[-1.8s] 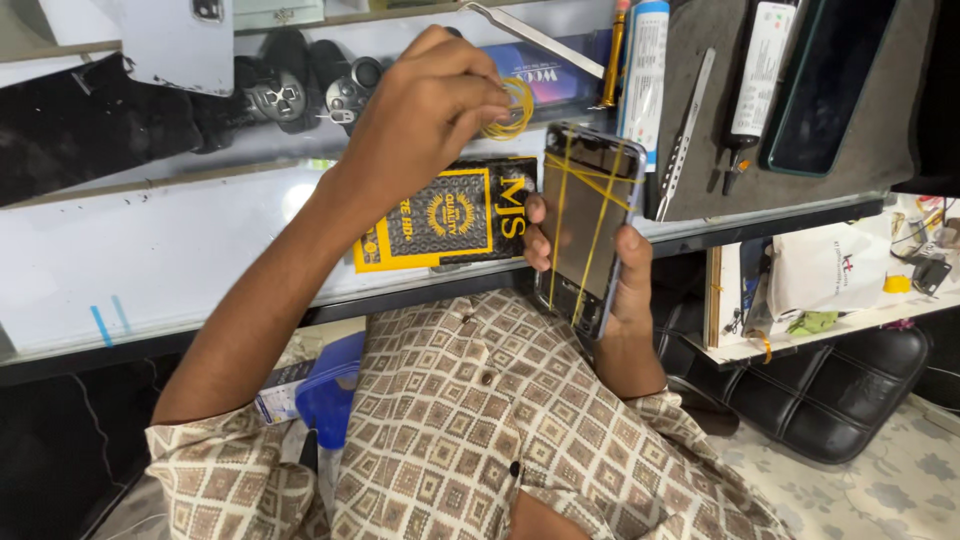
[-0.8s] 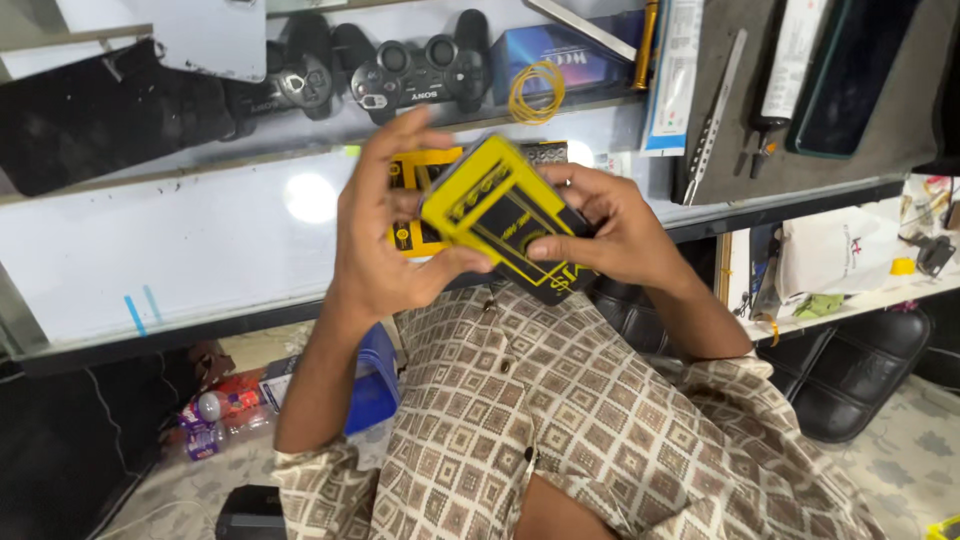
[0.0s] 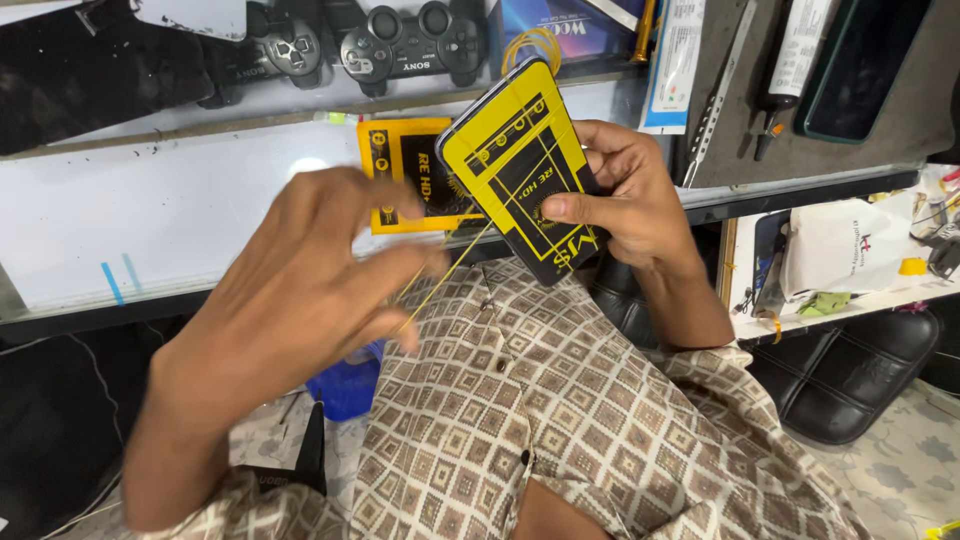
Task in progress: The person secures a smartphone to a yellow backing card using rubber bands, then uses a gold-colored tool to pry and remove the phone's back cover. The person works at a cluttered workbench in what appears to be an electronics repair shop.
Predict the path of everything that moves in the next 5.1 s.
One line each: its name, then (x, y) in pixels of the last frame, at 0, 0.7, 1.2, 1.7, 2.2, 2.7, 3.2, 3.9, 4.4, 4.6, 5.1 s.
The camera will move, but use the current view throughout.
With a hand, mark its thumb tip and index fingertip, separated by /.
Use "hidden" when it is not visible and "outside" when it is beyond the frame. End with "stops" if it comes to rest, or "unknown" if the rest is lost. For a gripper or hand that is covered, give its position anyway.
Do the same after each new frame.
smartphone with yellow backing card: (525, 172) (526, 160) (506, 238) (484, 262) (638, 160) (635, 165) (561, 134) (573, 152) (543, 132) (523, 149) (523, 158)
yellow rubber band: (447, 270) (424, 180) (499, 234) hidden hidden hidden hidden hidden hidden hidden hidden
yellow rubber band: hidden hidden hidden hidden hidden (490, 23) (369, 160) (438, 221) (406, 170) (382, 188) (433, 201)
left hand: (421, 347)/(443, 261) (360, 235)/(309, 134) (497, 272)/(486, 191) (475, 284)/(518, 306) (488, 93)/(483, 52) (478, 12)/(480, 7) (373, 166)/(363, 97) (509, 236)/(419, 152) (468, 165)/(390, 104) (451, 179)/(372, 122) (507, 225)/(405, 108)
right hand: (542, 208)/(534, 140) (519, 199)/(537, 137) (508, 255)/(488, 221) (525, 277)/(503, 241) (629, 191)/(620, 143) (628, 192)/(626, 146) (556, 171)/(559, 109) (562, 172)/(577, 120) (583, 164)/(564, 101) (631, 212)/(716, 80) (492, 191)/(470, 140)

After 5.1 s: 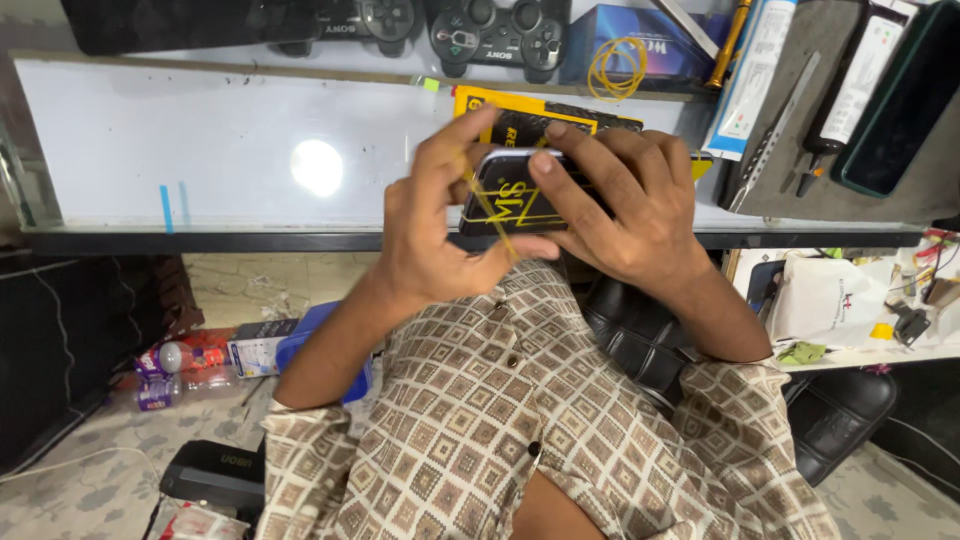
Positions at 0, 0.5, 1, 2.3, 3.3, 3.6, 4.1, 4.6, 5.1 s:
smartphone with yellow backing card: (578, 186) (578, 148) (583, 89) (550, 175) (659, 147) (754, 149) (756, 185) (646, 180) (546, 159)
yellow and black MJS packet: (543, 123) (543, 123) (515, 161) (536, 115) (536, 115) (542, 148) stops
yellow rubber band: (489, 210) (519, 205) (527, 228) (529, 166) hidden hidden hidden hidden hidden
yellow rubber band: hidden hidden hidden hidden hidden hidden (579, 52) (463, 34) (410, 123)
left hand: (552, 246)/(485, 118) (518, 251)/(481, 198) (503, 345)/(526, 347) (548, 216)/(514, 122) (465, 184)/(493, 185) (530, 235)/(539, 177) (547, 82)/(541, 82) outside/(474, 4) (452, 163)/(416, 55)
right hand: (536, 211)/(535, 159) (533, 190)/(585, 103) (529, 164)/(619, 2) (510, 199)/(561, 141) (650, 209)/(633, 85) (852, 143)/(743, 89) (831, 184)/(736, 132) (719, 184)/(627, 116) (561, 188)/(557, 134)

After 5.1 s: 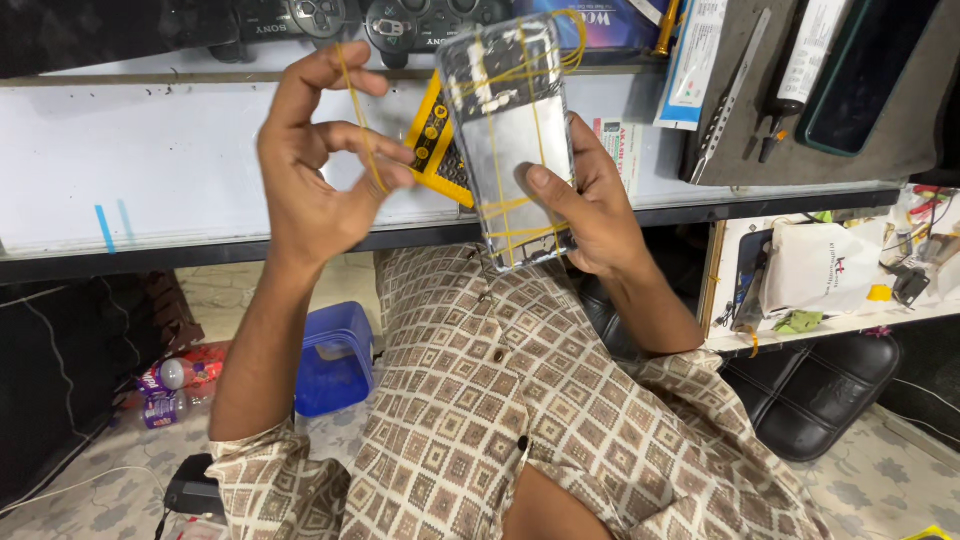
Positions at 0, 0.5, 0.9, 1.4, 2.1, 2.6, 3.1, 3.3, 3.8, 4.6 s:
smartphone with yellow backing card: (513, 144) (495, 213) (508, 219) (539, 144) (580, 112) (503, 214) (525, 222) (563, 244) (539, 171) (526, 188)
yellow rubber band: (363, 120) (479, 192) (493, 209) (459, 251) (415, 174) (461, 210) hidden hidden hidden hidden
left hand: (411, 156)/(361, 49) (488, 255)/(494, 143) (489, 215)/(482, 158) (385, 377)/(434, 309) (365, 167)/(345, 63) (513, 256)/(489, 121) (481, 236)/(486, 158) (476, 191)/(582, 207) (491, 209)/(469, 194) (512, 215)/(505, 200)
right hand: (530, 172)/(523, 118) (513, 242)/(495, 206) (506, 236)/(500, 213) (572, 165)/(550, 142) (583, 164)/(589, 131) (536, 233)/(527, 191) (511, 238)/(502, 216) (544, 217)/(534, 192) (565, 170)/(529, 160) (549, 191)/(514, 182)

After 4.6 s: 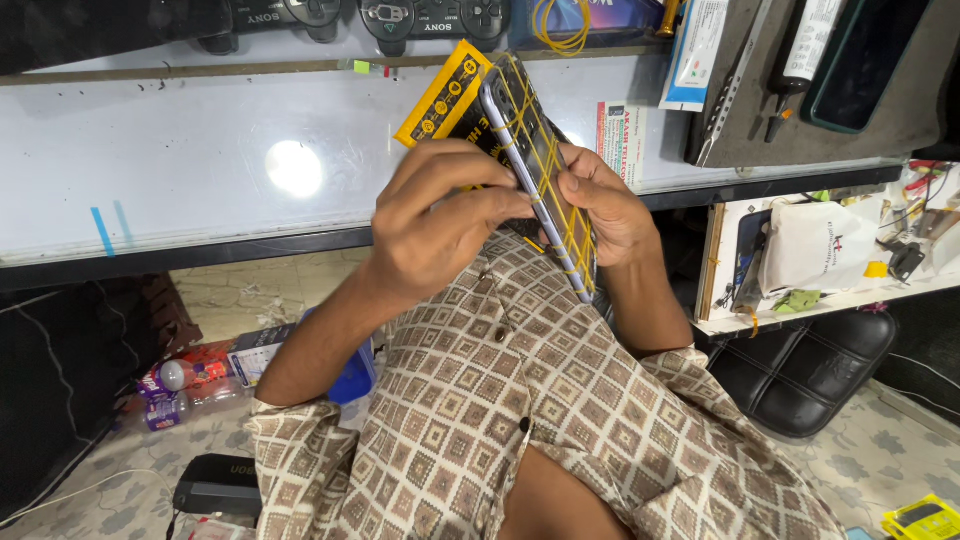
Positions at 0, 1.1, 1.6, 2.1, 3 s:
smartphone with yellow backing card: (540, 177) (582, 137) (523, 113) (513, 123) (510, 131)
yellow and black MJS packet: (473, 127) (502, 135) (511, 125) (508, 125) (506, 134)
left hand: (533, 209)/(528, 194) (499, 206)/(491, 170) (502, 194)/(497, 171) (504, 189)/(485, 155) (465, 194)/(444, 164)
right hand: (565, 182)/(526, 170) (564, 217)/(636, 100) (552, 182)/(559, 59) (538, 203)/(528, 98) (538, 207)/(536, 98)

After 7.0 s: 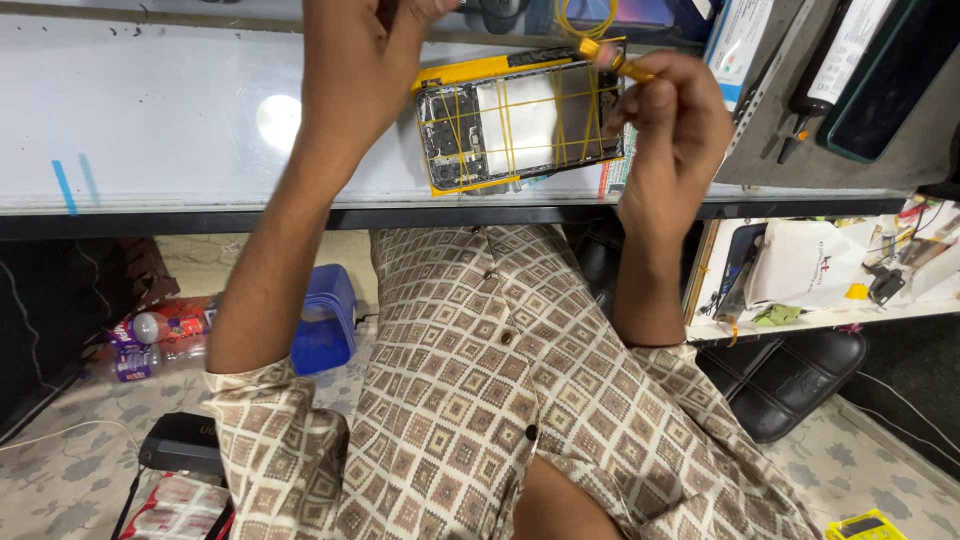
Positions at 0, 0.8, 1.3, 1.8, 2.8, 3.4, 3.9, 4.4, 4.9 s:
gold screwdriver: (618, 63) (603, 68) hidden hidden (595, 95) (613, 115) (627, 52) (518, 51) (531, 51)
left hand: outside/(430, 12) (538, 49)/(545, 36) (432, 12)/(413, 31) (368, 34)/(372, 41) (498, 57)/(495, 56) (503, 61)/(502, 59) (488, 45)/(497, 30) (467, 78)/(495, 59) (458, 89)/(494, 56)
right hand: (660, 75)/(636, 73) (554, 54)/(593, 70) unknown

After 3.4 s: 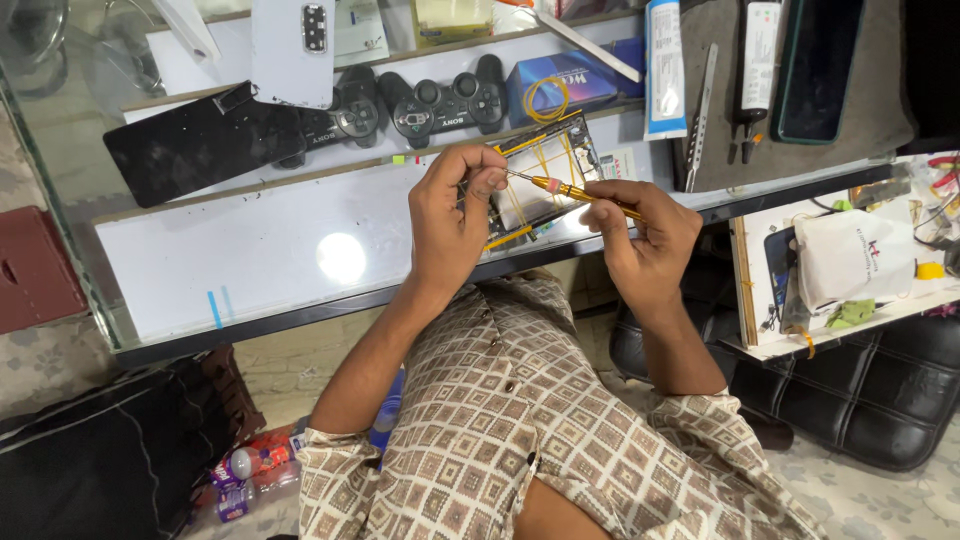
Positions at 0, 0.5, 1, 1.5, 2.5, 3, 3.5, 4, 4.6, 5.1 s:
smartphone with yellow backing card: (528, 181) (528, 181) (528, 181) (528, 181) (554, 210) (547, 219) (550, 209) (533, 197) (525, 205) (517, 211)
gold screwdriver: (582, 195) (579, 152) (508, 160) (517, 158) (533, 155) (530, 151) (530, 142) (530, 132) (513, 140) hidden
left hand: (498, 167)/(498, 165) (487, 158)/(492, 148) (476, 180)/(495, 165) (470, 188)/(495, 162) (517, 253)/(485, 124) (517, 254)/(487, 127) (508, 244)/(495, 114) (506, 239)/(487, 108) (506, 237)/(480, 100) (505, 240)/(477, 100)
right hand: (595, 196)/(594, 187) (552, 156)/(599, 138) (525, 157)/(517, 152) (513, 164)/(513, 159) (505, 167)/(509, 135) (509, 170)/(517, 140) (507, 164)/(505, 133) (515, 151)/(526, 126) (497, 156)/(495, 113) (499, 163)/(483, 105)

